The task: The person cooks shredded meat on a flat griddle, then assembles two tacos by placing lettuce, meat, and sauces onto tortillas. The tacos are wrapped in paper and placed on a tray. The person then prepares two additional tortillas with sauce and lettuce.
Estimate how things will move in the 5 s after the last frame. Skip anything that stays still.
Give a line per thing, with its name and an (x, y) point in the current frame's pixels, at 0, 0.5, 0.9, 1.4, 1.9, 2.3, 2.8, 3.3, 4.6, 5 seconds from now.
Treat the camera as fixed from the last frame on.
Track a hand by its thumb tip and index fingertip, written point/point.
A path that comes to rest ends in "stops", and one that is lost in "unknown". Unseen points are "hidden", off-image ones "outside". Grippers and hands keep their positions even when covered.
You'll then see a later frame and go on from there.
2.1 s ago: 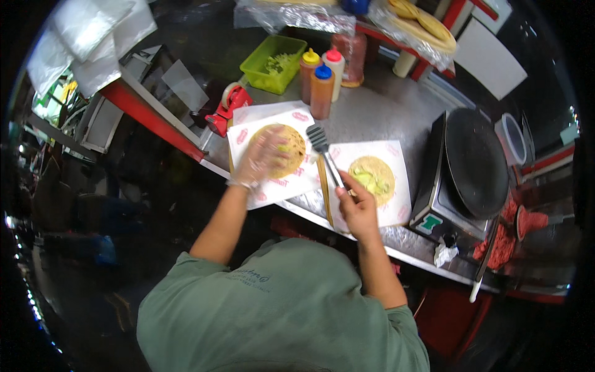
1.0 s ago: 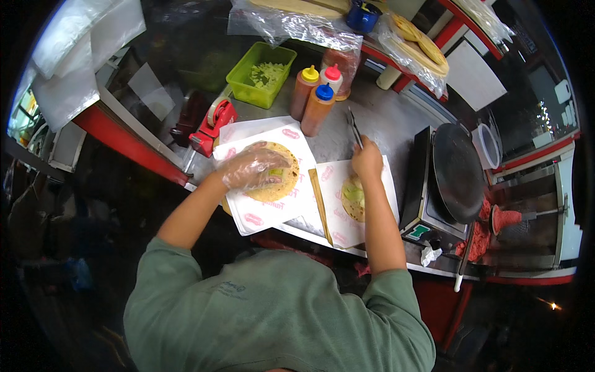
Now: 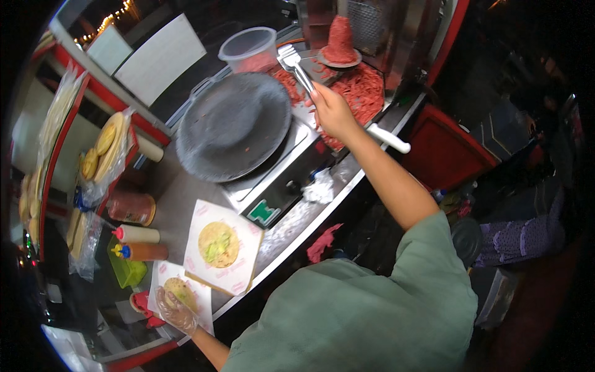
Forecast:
metal tongs: (300, 74) (286, 78) (300, 46) (182, 292) (187, 261) (299, 74) (287, 82) (234, 91) (198, 285) (214, 226)
portion of red meat strips: hidden hidden (280, 51) (175, 306) (190, 301) (186, 304) (182, 307) stops
portion of red meat strips: hidden hidden hidden hidden hidden hidden (275, 78) (221, 105) (219, 252) (219, 252)
left hand: (169, 291)/(161, 287) (195, 286)/(183, 279) (195, 297)/(175, 296) (201, 304)/(166, 297) (195, 308)/(185, 303) (180, 298)/(173, 294) (202, 286)/(195, 283) (219, 274)/(193, 269) (177, 305)/(178, 303) (188, 305)/(187, 304)
right hand: (309, 98)/(303, 94) (292, 84)/(293, 84) (308, 48)/(303, 44) (198, 279)/(184, 280) (205, 261)/(188, 246) (305, 72)/(302, 69) (292, 88)/(288, 84) (261, 96)/(248, 90) (213, 285)/(208, 277) (243, 240)/(232, 226)

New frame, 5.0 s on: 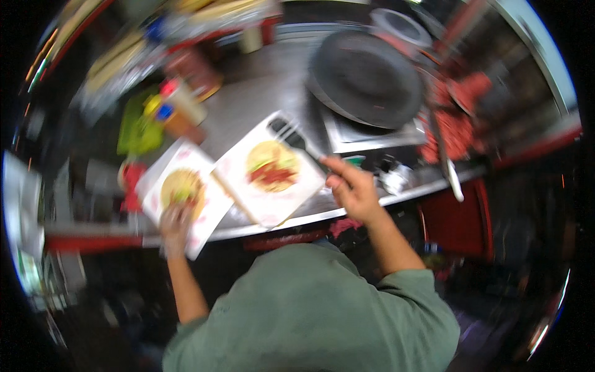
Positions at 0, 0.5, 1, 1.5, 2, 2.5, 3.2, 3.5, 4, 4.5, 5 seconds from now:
metal tongs: (305, 149) (409, 102) (417, 75) (272, 104) (230, 184) (421, 91) (419, 77) (421, 53) (206, 190) (397, 84) (438, 112)
portion of red meat strips: hidden hidden (407, 72) (244, 112) (184, 198) hidden hidden hidden hidden hidden hidden
portion of red meat strips: hidden hidden hidden hidden hidden (414, 76) (413, 65) (398, 45) (180, 200) (185, 196) (187, 195)
left hand: (186, 208)/(184, 206) (257, 198)/(259, 187) (254, 236)/(249, 227) (182, 221)/(161, 211) (187, 208)/(173, 194) (177, 197)/(171, 192) (198, 199)/(189, 199) (166, 226)/(162, 225) (181, 213)/(174, 208) (190, 206)/(187, 203) (171, 113)/(146, 109)
right hand: (329, 180)/(324, 160) (411, 112)/(409, 104) (421, 84)/(416, 79) (304, 118)/(294, 104) (247, 198)/(240, 177) (424, 101)/(422, 96) (422, 86)/(419, 82) (431, 69)/(425, 55) (227, 197)/(214, 181) (395, 109)/(395, 96) (435, 110)/(439, 97)

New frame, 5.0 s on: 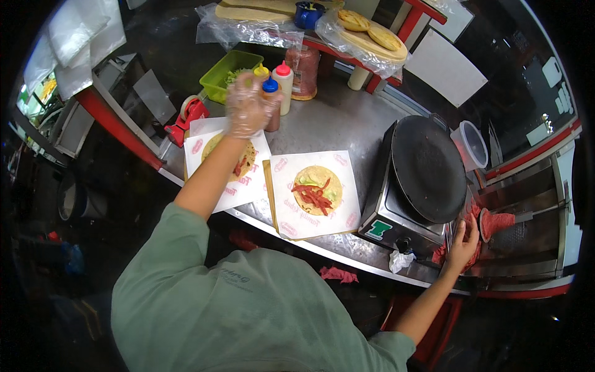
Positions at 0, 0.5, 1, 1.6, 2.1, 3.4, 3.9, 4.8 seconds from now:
orange sauce bottle with blue cap: (271, 105) (386, 217) (378, 193) (254, 132) (258, 134) (314, 102) stops
red sauce bottle with yellow cap: (260, 80) (260, 80) (260, 80) (260, 80) (260, 80) (278, 130) (349, 169) (236, 163)
left hand: (273, 92)/(259, 72) (276, 268)/(298, 257) (238, 238)/(244, 224) (223, 235)/(230, 224) (201, 228)/(206, 219) (283, 159)/(290, 125) (245, 242)/(258, 233) (231, 143)/(254, 154)
right hand: (463, 223)/(472, 214) (391, 214)/(397, 199) (367, 181)/(376, 177) (246, 126)/(259, 118) (249, 129)/(267, 119) (321, 140)/(301, 137) (342, 159)/(357, 156) (227, 173)/(241, 144)

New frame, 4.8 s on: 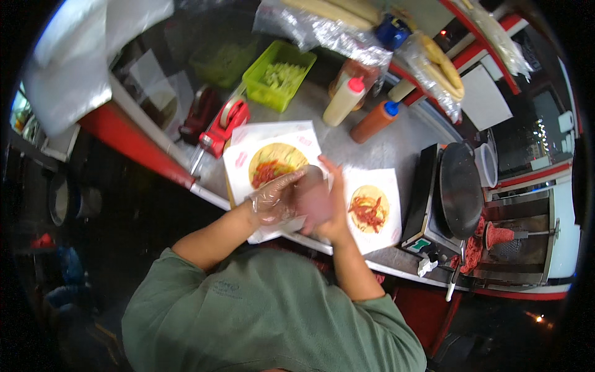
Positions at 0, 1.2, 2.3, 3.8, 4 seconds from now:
red sauce bottle with yellow cap: (311, 193) (315, 93) stops
mayonnaise bottle with pink cap: (344, 102) (455, 216) (419, 208) (311, 140) (319, 140)
left hand: (297, 165)/(317, 175) (307, 271)/(308, 259) (218, 200)/(227, 216) (201, 270)/(202, 267) (200, 261)/(200, 263)
right hand: (310, 209)/(318, 171) (454, 212)/(452, 195) (418, 197)/(426, 196) (308, 128)/(316, 122) (320, 127)/(327, 120)

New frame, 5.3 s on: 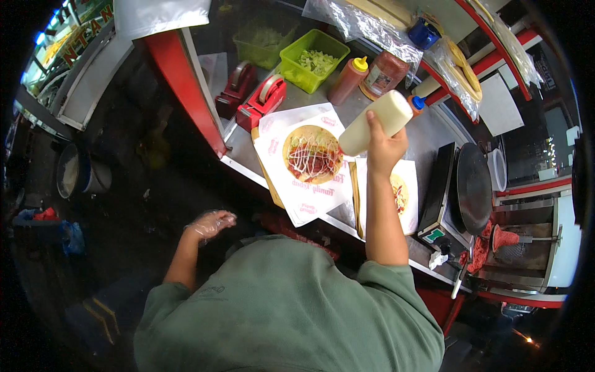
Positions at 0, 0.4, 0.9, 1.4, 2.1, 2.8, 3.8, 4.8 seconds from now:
mayonnaise bottle with pink cap: (374, 125) (371, 162) (415, 136) (421, 130) stops
tortilla with toppings: (312, 154) (312, 154) (312, 154) (312, 154) (321, 155) (318, 161) (319, 185) hidden
left hand: (234, 222)/(234, 219) (299, 183)/(323, 194) (398, 147)/(392, 111) (276, 151)/(271, 150) (294, 161)/(298, 153) (306, 166)/(308, 155) (296, 196)/(313, 187) (311, 162)/(303, 161)
right hand: (369, 112)/(375, 109) (346, 171)/(361, 148) (397, 139)/(415, 136) (405, 145)/(419, 145) (323, 118)/(330, 107) (323, 148)/(325, 143) (316, 212)/(309, 207) (319, 175)/(320, 164)

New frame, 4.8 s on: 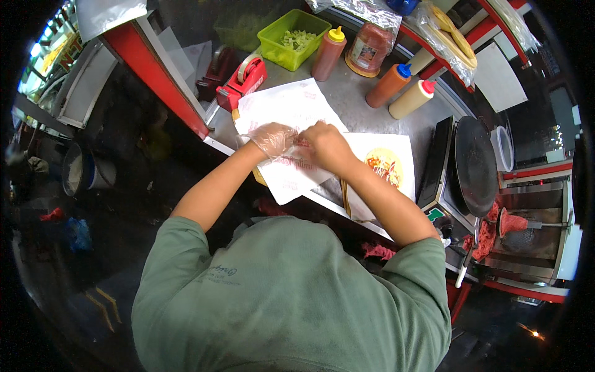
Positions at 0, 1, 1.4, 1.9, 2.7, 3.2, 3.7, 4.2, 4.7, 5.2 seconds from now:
printed white wrapping paper: (299, 146) (282, 158) (279, 160) (286, 134) (295, 114) (298, 119) (321, 116) (316, 120) (317, 107) (326, 84)
left hand: (297, 139)/(290, 139) (244, 159)/(247, 152) (270, 167)/(271, 152) (279, 141)/(276, 132) (282, 144)/(280, 129) (281, 144)/(281, 134) (289, 157)/(288, 135) (326, 132)/(316, 103) (322, 107)/(318, 91) (315, 75)/(312, 71)
right hand: (302, 151)/(303, 139) (295, 169)/(287, 155) (292, 168)/(288, 148) (298, 132)/(299, 124) (247, 95)/(249, 91) (265, 107)/(270, 112) (295, 139)/(297, 131) (313, 127)/(331, 99) (326, 97)/(331, 86) (334, 77)/(340, 63)

